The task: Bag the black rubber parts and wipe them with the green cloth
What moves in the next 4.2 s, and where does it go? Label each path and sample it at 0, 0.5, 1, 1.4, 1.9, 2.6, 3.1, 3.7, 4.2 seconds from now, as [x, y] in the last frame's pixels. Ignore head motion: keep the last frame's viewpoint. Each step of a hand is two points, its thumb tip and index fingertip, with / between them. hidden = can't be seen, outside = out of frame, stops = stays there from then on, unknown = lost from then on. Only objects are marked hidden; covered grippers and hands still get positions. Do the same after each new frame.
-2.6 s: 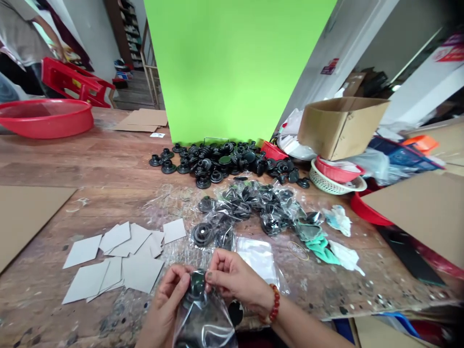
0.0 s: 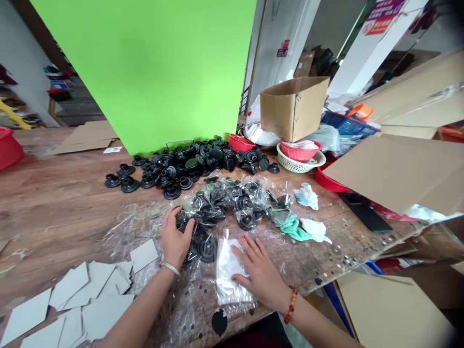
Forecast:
black round rubber part: [183, 222] [182, 231] [182, 231] [182, 231] [182, 231] [182, 231] [174, 233] [146, 264] [133, 269]
small clear plastic bag: [185, 220] [184, 229] [184, 229] [184, 229] [184, 229] [184, 229] [175, 232] [152, 262] [139, 269]
grey cardboard square: [144, 255] [144, 255] [144, 255] [139, 261] [110, 285] [117, 270] [115, 271] [113, 273] [101, 276]
bagged black rubber part: [179, 216] [179, 216] [179, 216] hidden hidden [155, 215] [142, 225] stops
left hand: [193, 219]/[184, 209] [184, 245]/[176, 227] outside [72, 315]/[80, 300] [108, 281]/[110, 275] [116, 268]/[111, 265] [106, 272]/[100, 272] [101, 276]/[106, 261] [92, 279]/[91, 274]
right hand: [236, 275]/[232, 248] [236, 273]/[232, 251] [158, 279]/[150, 280] [143, 261]/[139, 253] unknown

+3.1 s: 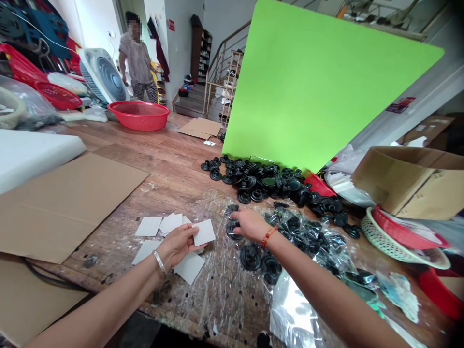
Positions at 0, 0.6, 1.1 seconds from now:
black round rubber part: [233, 229] [217, 241] [204, 238]
small clear plastic bag: [233, 229] [219, 243] [204, 241]
grey cardboard square: [204, 232] [213, 234] [200, 230]
left hand: [201, 230]/[198, 227] [212, 232]/[212, 223] [199, 229]/[197, 224]
right hand: [234, 227]/[232, 221] [224, 240]/[222, 233] [232, 212]/[227, 203]

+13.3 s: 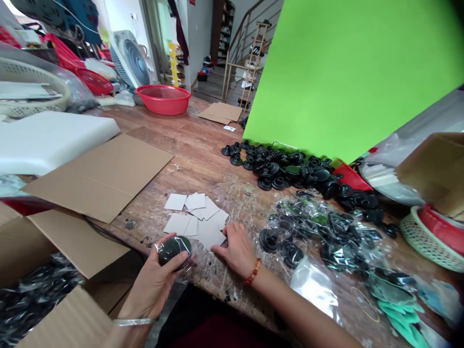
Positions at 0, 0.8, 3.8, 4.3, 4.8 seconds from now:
grey cardboard square: [212, 237] [177, 254] hidden hidden hidden
bagged black rubber part: hidden hidden hidden [309, 209] [280, 222]
right hand: [217, 243]/[224, 236] [226, 220]/[223, 222] [260, 270]/[253, 274] [319, 210]/[303, 197] [285, 225]/[278, 215]

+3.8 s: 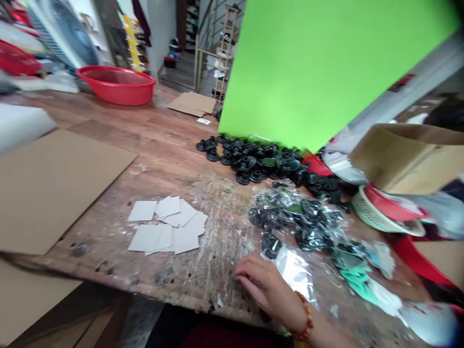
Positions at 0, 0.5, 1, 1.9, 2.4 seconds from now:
bagged black rubber part: hidden [286, 201] [261, 220] [155, 286] [185, 292]
grey cardboard square: [186, 239] [186, 239] [186, 239] [173, 226] [174, 287]
right hand: [244, 274]/[237, 279] [295, 201]/[280, 190] [265, 224]/[259, 214] [175, 224]/[171, 223] [254, 220]/[249, 216]

